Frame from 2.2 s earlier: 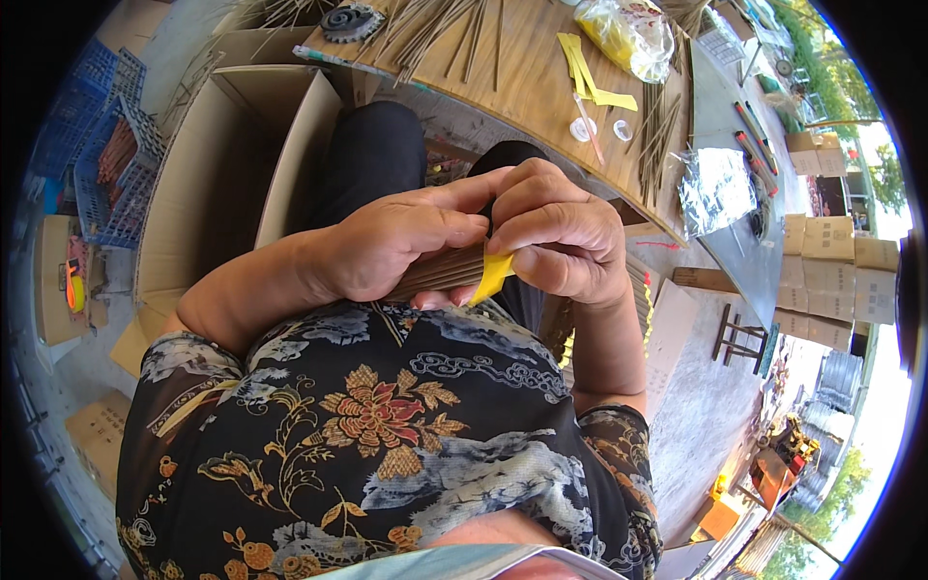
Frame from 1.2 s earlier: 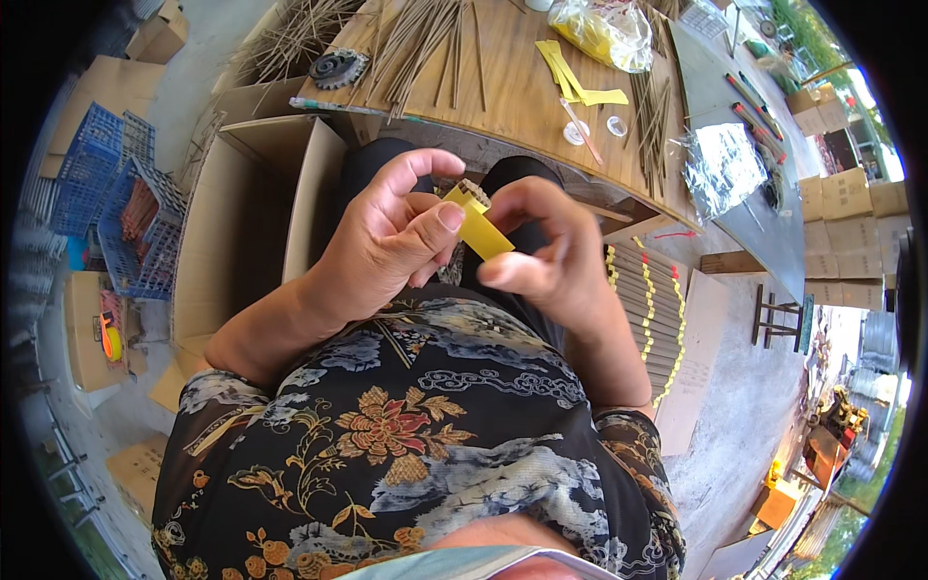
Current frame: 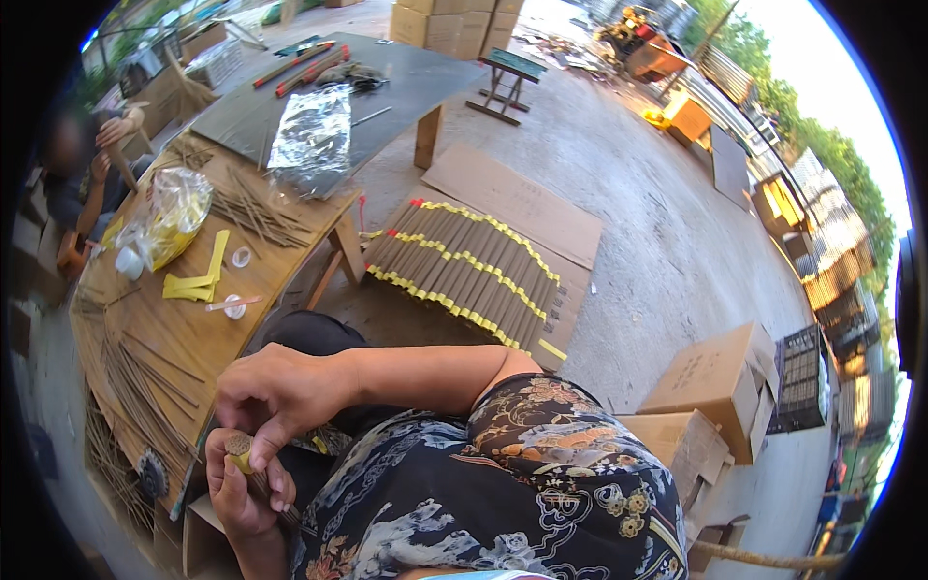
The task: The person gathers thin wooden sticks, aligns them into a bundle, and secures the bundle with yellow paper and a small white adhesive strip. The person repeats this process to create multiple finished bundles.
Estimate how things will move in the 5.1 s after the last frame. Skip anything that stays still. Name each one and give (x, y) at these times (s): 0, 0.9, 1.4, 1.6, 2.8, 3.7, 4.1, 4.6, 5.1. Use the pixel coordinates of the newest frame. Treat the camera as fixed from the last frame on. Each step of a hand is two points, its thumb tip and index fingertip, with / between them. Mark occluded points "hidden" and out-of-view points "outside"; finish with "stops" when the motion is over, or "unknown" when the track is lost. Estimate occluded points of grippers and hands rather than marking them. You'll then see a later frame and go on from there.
bundle of thin brown sticks: (268, 490) (306, 479) (296, 489) (300, 491) (171, 447) (168, 411) (168, 413) (171, 415) (176, 416)
yellow paper strip: (242, 461) hidden hidden hidden (131, 410) (136, 379) stops
left hand: (221, 462)/(238, 444) (263, 476)/(271, 414) (237, 467)/(258, 416) (240, 476)/(264, 430) (113, 428)/(134, 393) (122, 393)/(134, 370) stops
right hand: (263, 467)/(252, 430) (312, 489)/(270, 446) (293, 489)/(248, 437) (296, 494)/(247, 439) (240, 286)/(246, 276) (260, 285)/(260, 289) (256, 291)/(255, 295) (248, 276)/(253, 277) (250, 291)/(254, 292)

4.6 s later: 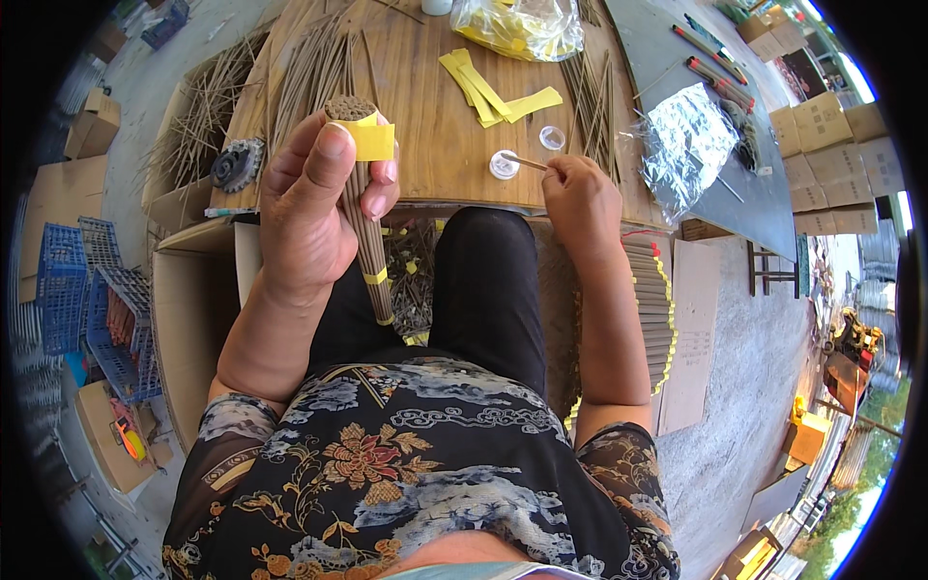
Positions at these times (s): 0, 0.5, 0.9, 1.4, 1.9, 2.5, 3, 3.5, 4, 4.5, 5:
bundle of thin brown sticks: (367, 235) (373, 244) (370, 242) (375, 233) (376, 250) (346, 297) (327, 300) (330, 308) (330, 314) (337, 315) (344, 298)
yellow paper strip: (368, 141) (374, 146) (374, 143) (380, 131) (378, 132) (327, 148) (287, 148) (295, 153) (299, 161) (314, 158) (309, 141)
flat glue spatula: (531, 164) (524, 166) (520, 169) (524, 171) (532, 159) (411, 166) (363, 172) (351, 175) (364, 187) (377, 190) (512, 123)
left hand: (316, 130)/(381, 122) (324, 135)/(385, 121) (328, 133)/(383, 123) (332, 125)/(390, 105) (332, 122)/(386, 123) (278, 141)/(365, 138) (245, 138)/(324, 134) (252, 146)/(324, 142) (256, 163)/(317, 139) (267, 158)/(339, 152) (259, 135)/(346, 135)
right hand: (556, 172)/(555, 175) (538, 180)/(538, 184) (540, 172)/(542, 177) (554, 171)/(552, 178) (579, 190)/(565, 181) (495, 196)/(475, 184) (428, 241)/(423, 201) (424, 234)/(417, 198) (438, 229)/(421, 200) (453, 227)/(429, 205) (549, 193)/(541, 171)

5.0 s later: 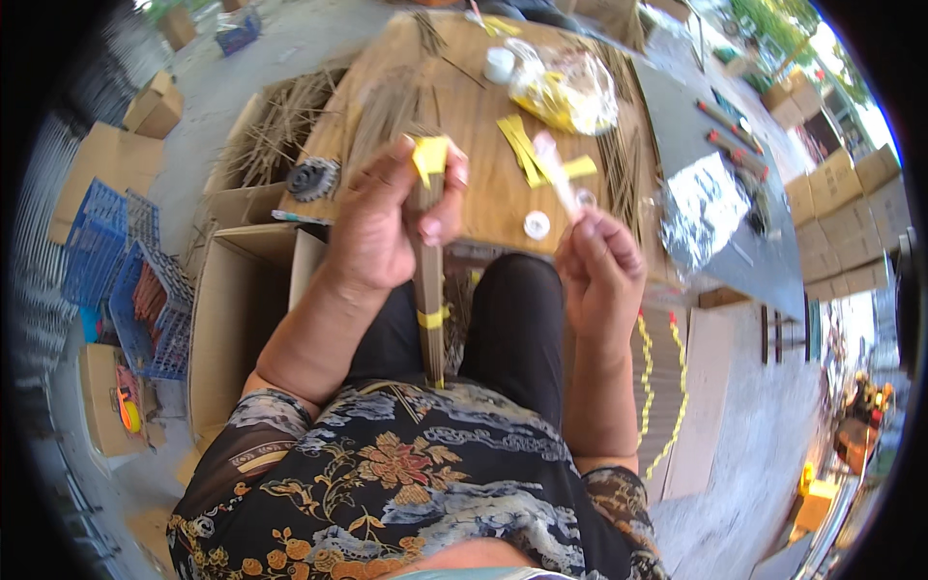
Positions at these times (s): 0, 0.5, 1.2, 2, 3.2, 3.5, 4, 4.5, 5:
bundle of thin brown sticks: (429, 273) (457, 257) (455, 311) (429, 327) (388, 232) (520, 216) (600, 218) (676, 283) (610, 451)
yellow paper strip: (429, 155) (483, 169) (495, 227) (449, 247) hidden hidden hidden hidden hidden
flat glue spatula: (558, 177) (535, 217) hidden hidden (537, 220) stops
left hand: (397, 140)/(454, 159) (462, 155)/(490, 168) (462, 222)/(514, 225) (410, 212)/(504, 236) (304, 49)/(350, 61) (405, 188)/(453, 209) (483, 316)/(483, 318) (546, 335)/(541, 283) (570, 322)/(575, 298)
right hand: (581, 231)/(577, 214) (549, 239)/(552, 227) (470, 254)/(476, 186) (460, 259)/(453, 203) (410, 288)/(398, 269) (526, 220)/(495, 221) (603, 215)/(578, 217) (676, 285)/(660, 277) (615, 444)/(610, 446)

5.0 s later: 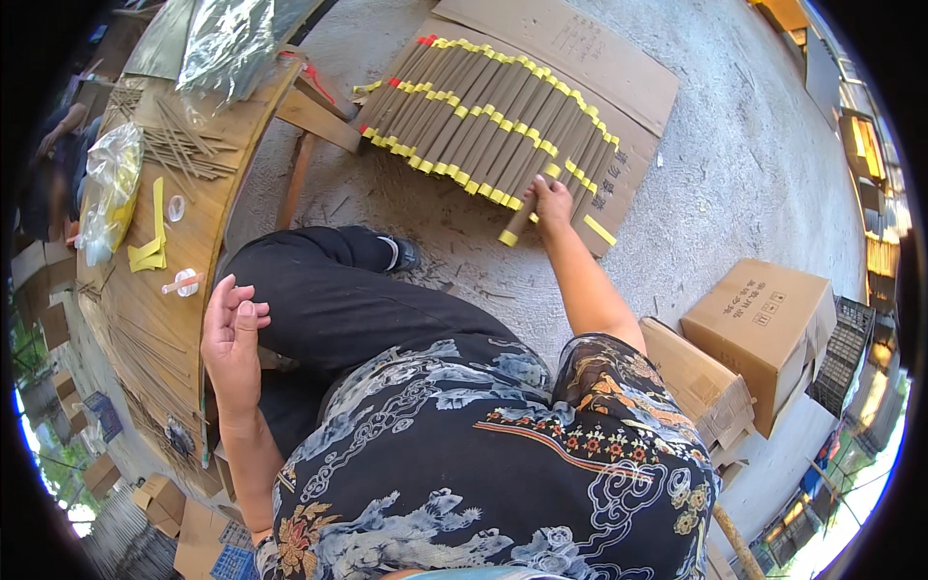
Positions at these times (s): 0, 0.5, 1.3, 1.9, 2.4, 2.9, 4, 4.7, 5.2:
bundle of thin brown sticks: (542, 186) (582, 181) hidden hidden hidden hidden hidden hidden hidden
black mosquito coil: (180, 436) (180, 436) (180, 436) (180, 436) (180, 436) (180, 436) (175, 419) (196, 439) (170, 399)
right hand: (536, 176)/(536, 182) (569, 188)/(576, 196) (433, 143)/(406, 139) (255, 495)/(266, 488) (265, 504)/(276, 488) (235, 448)/(250, 446) (381, 190)/(390, 200) (430, 173)/(433, 189) (412, 209)/(414, 207)

